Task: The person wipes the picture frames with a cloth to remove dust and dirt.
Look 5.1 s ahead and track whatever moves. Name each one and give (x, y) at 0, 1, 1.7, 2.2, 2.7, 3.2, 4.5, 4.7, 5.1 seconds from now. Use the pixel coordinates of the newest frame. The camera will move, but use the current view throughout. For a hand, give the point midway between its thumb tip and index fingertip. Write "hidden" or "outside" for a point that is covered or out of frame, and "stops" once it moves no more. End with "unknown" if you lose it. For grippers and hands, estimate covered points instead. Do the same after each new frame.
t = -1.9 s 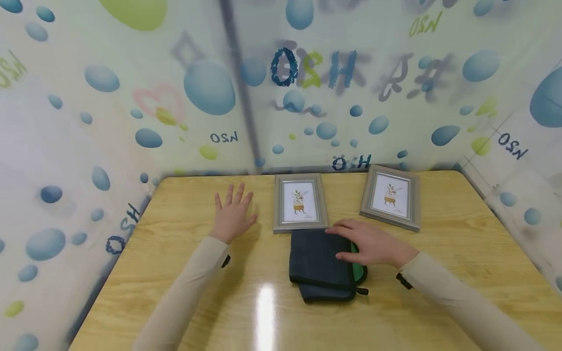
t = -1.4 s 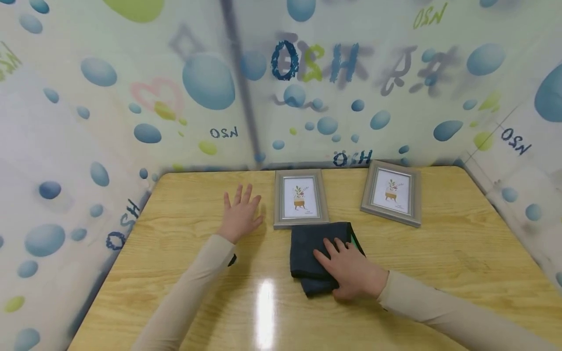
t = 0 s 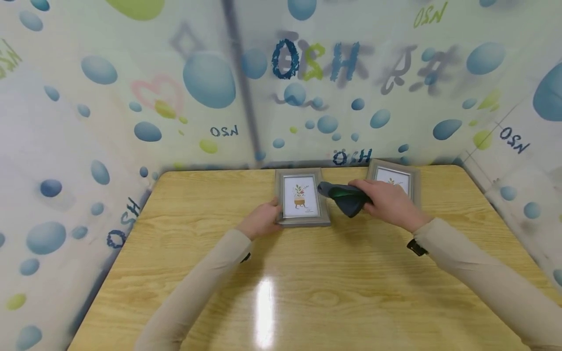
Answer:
dark gray and green cloth: (346, 198) (320, 176) (327, 183) (301, 184) (323, 183) (308, 183) (315, 187) (299, 189) (314, 190)
gray picture frame: (301, 198) (316, 214) (317, 216) stops
left hand: (277, 222) (289, 240) (292, 233) (295, 233) (291, 242) stops
right hand: (352, 196) (325, 174) (320, 186) (291, 187) (315, 183) (300, 186) (304, 193) (289, 195) (305, 197)

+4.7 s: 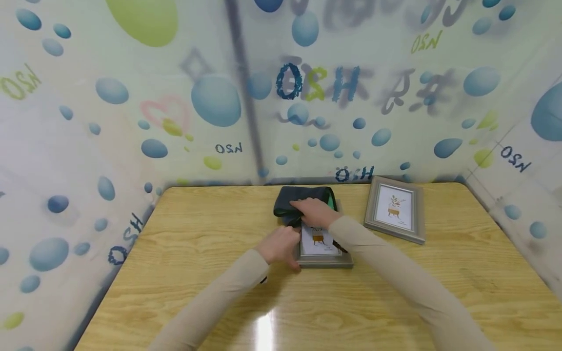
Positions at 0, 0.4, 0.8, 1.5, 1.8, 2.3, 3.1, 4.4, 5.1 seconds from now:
dark gray and green cloth: (302, 204) (317, 205) (324, 205) (319, 205) (326, 203) (326, 209) (334, 247) (333, 244) (327, 208)
right hand: (292, 210) (308, 212) (314, 211) (312, 211) (323, 209) (325, 218) (333, 257) (336, 252) (325, 214)

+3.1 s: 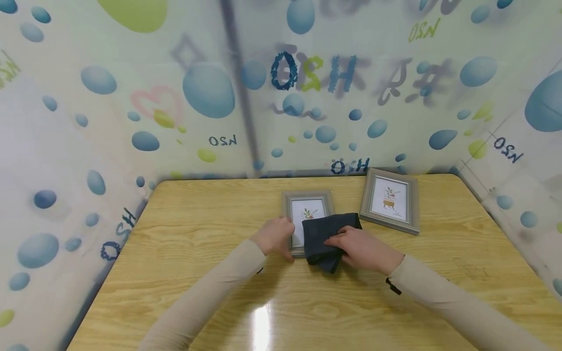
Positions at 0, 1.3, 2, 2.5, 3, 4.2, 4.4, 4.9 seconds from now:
dark gray and green cloth: (330, 240) (329, 236) (323, 201) (329, 188) (332, 213) (329, 192) (331, 197) (341, 234)
right hand: (329, 250) (332, 245) (321, 207) (325, 186) (331, 213) (328, 184) (327, 191) (334, 228)

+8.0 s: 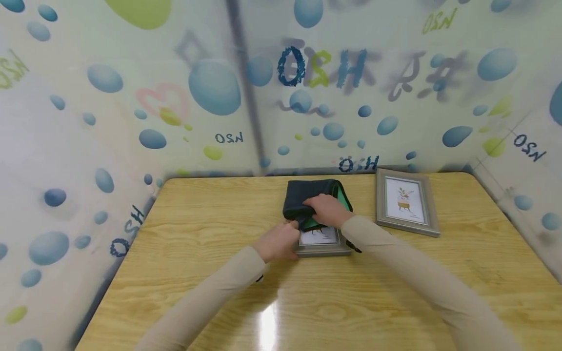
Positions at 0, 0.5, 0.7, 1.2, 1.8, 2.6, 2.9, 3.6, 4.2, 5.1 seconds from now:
dark gray and green cloth: (314, 202) (318, 202) (326, 200) (305, 206) (328, 205) (311, 213) (324, 211) (318, 217) (328, 221) (327, 214)
right hand: (304, 211) (311, 210) (324, 208) (296, 211) (324, 214) (304, 223) (322, 225) (309, 232) (325, 241) (310, 225)

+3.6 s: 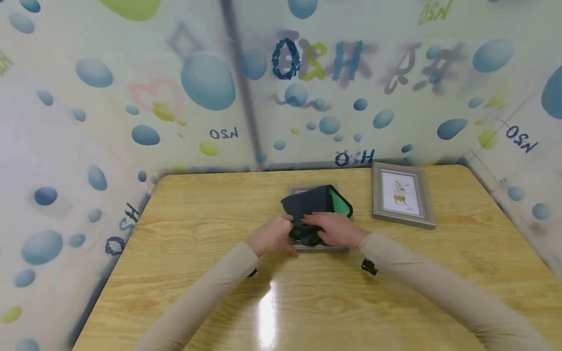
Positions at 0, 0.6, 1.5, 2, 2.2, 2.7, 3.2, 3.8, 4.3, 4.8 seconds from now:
dark gray and green cloth: (314, 212) (324, 215) (323, 209) (323, 214) (331, 216) (320, 222) (330, 223) (330, 223) (306, 230) (337, 226)
left hand: (290, 248) (293, 244) (290, 241) (290, 240) (291, 240) (287, 243) (286, 235) (288, 196) stops
right hand: (306, 227) (321, 235) (307, 220) (319, 234) (324, 237) (310, 242) (328, 241) (329, 243) (301, 249) (330, 245)

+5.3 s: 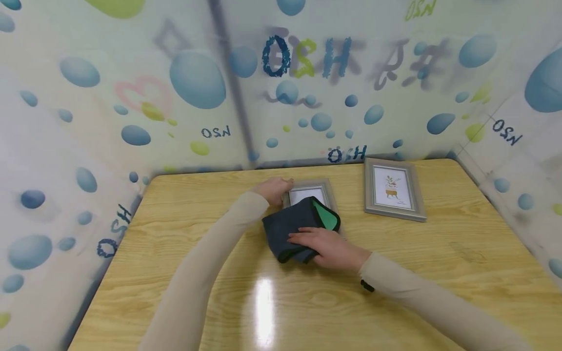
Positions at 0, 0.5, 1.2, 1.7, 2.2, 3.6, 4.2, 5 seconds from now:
dark gray and green cloth: (299, 228) (336, 227) (296, 238) (337, 234) (304, 238) (311, 232) (308, 201) (309, 193)
left hand: (283, 191) (280, 195) (280, 195) (277, 195) (278, 196) (286, 189) (287, 183) (293, 183)
right hand: (298, 246) (336, 243) (292, 258) (337, 249) (301, 255) (308, 245) (299, 213) (295, 208)

